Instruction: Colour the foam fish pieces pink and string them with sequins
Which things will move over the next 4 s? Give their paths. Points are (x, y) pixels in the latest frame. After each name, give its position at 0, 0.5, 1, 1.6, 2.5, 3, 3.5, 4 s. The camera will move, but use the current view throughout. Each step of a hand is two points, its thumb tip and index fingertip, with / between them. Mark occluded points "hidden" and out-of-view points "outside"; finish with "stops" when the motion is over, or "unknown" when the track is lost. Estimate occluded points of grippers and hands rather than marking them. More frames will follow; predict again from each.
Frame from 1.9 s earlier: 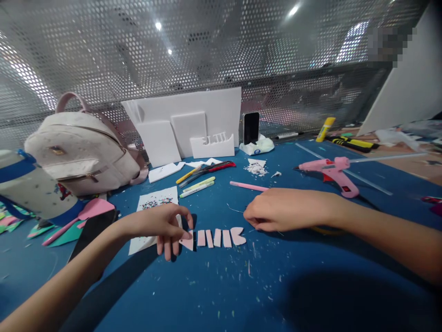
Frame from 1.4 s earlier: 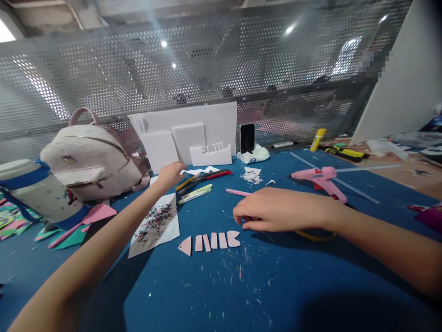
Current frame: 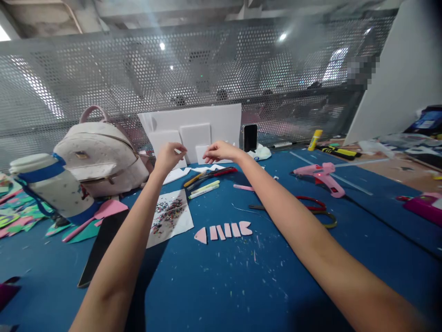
thin clear thread: (195, 154) (202, 156) (204, 158) (206, 160) (203, 155) (200, 154) stops
left hand: (189, 151)/(188, 151) (202, 157)/(201, 155) (188, 161)/(186, 160) (196, 160)/(195, 159) (193, 154)/(192, 154) (195, 153)/(195, 154) (197, 153)/(198, 154) (196, 148)/(196, 149)

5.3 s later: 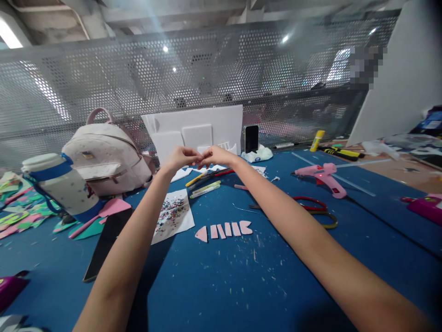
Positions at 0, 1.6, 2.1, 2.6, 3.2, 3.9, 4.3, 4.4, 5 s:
scissors with red and yellow handles: (300, 207) (300, 207) (300, 207) (300, 207) (300, 207) (287, 209) (282, 191) (275, 182) (232, 175)
left hand: (200, 155)/(201, 156) (199, 164)/(198, 165) (201, 171)/(201, 172) (201, 163)/(202, 165) (201, 166)/(201, 167) (202, 167)/(202, 167) (202, 167)/(202, 167) stops
right hand: (197, 164)/(198, 165) (199, 164)/(198, 160) (199, 165)/(198, 161) (199, 165)/(198, 161) (237, 167)/(243, 171) (311, 214)/(299, 206) (304, 191)/(301, 186) (284, 187)/(294, 184) (238, 178)/(253, 178)

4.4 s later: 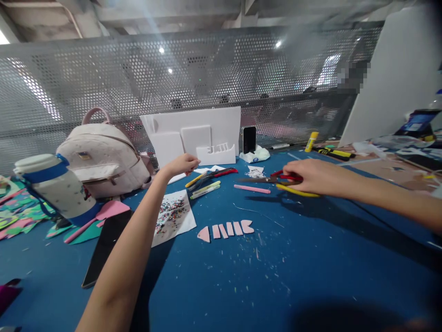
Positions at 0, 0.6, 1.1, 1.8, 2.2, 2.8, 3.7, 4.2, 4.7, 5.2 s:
scissors with red and yellow handles: (278, 181) (236, 175) (230, 170) (233, 171) (229, 169) (228, 167) (252, 183) (273, 202) (278, 203) (278, 203)
thin clear thread: (200, 162) (205, 162) (206, 162) (205, 162) (206, 162) (206, 162) (200, 155) (209, 159) (219, 205) (228, 205)
left hand: (203, 167)/(202, 167) (206, 168)/(205, 166) (208, 166)/(205, 164) (205, 165)/(203, 162) (207, 165)/(205, 162) (207, 166)/(205, 163) (202, 159)/(199, 158) (213, 161)/(209, 165) (224, 205)/(224, 223) (222, 208)/(228, 221)
right hand: (284, 186)/(294, 183) (239, 178)/(254, 178) (229, 175)/(242, 172) (232, 176)/(249, 175) (230, 173)/(243, 171) (232, 170)/(240, 168) (254, 186)/(267, 186) (277, 203)/(284, 200) (223, 210)/(222, 205) (231, 202)/(230, 205)

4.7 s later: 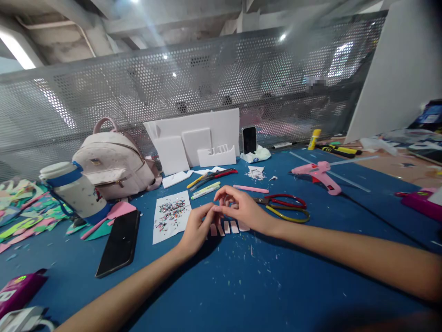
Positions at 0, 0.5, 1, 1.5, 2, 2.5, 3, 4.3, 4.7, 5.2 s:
thin clear thread: (213, 205) (222, 204) (224, 184) (211, 195) (206, 206) (212, 205) stops
left hand: (218, 205)/(219, 222) (216, 207)/(222, 219) (212, 203)/(218, 208) (195, 229)/(210, 224) (201, 206)/(206, 193) (211, 202)/(214, 204) (210, 202)/(209, 206) (213, 203)/(213, 209) (210, 202)/(207, 206) (210, 205)/(202, 201)
right hand: (216, 209)/(217, 204) (224, 202)/(225, 204) (221, 178)/(229, 185) (208, 196)/(214, 198) (204, 208)/(208, 206) (209, 205)/(211, 210) (213, 199)/(215, 201) (213, 197)/(214, 201) (213, 197)/(214, 202) (211, 205)/(212, 203)

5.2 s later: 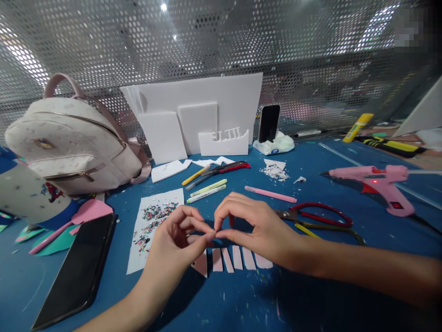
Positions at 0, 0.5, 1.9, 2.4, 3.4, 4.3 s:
thin clear thread: (215, 233) (215, 230) (217, 238) (216, 232) (221, 242) (224, 222)
left hand: (215, 232)/(201, 222) (214, 229)/(200, 223) (216, 240)/(211, 237) (216, 233)/(207, 224) (229, 254)/(212, 232) (213, 254)/(231, 263)
right hand: (216, 234)/(219, 233) (220, 226)/(218, 227) (222, 237)/(216, 234) (222, 229)/(214, 230) (222, 238)/(221, 239) (221, 209)/(224, 215)

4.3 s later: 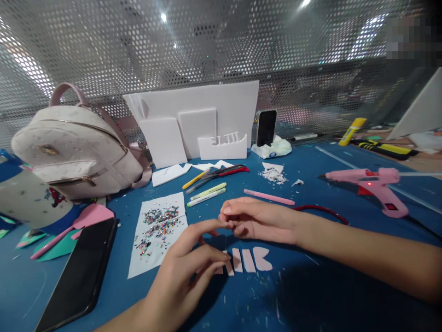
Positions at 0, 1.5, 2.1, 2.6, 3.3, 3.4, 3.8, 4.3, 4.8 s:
thin clear thread: (223, 224) (223, 208) hidden hidden hidden hidden hidden hidden hidden
left hand: (214, 256)/(231, 265) (222, 280)/(245, 278) (215, 250)/(225, 264) (219, 250)/(227, 265) (211, 240)/(219, 252) (211, 241)/(220, 253) (213, 239)/(220, 251) (212, 242)/(219, 253) (205, 230)/(209, 215)
right hand: (220, 212)/(223, 218) (223, 203)/(222, 205) (223, 241)/(209, 221) (221, 238)/(218, 237) (233, 213)/(229, 218) (235, 212)/(232, 219) (237, 208)/(239, 210) (237, 201)/(238, 203) (230, 191)/(232, 194)

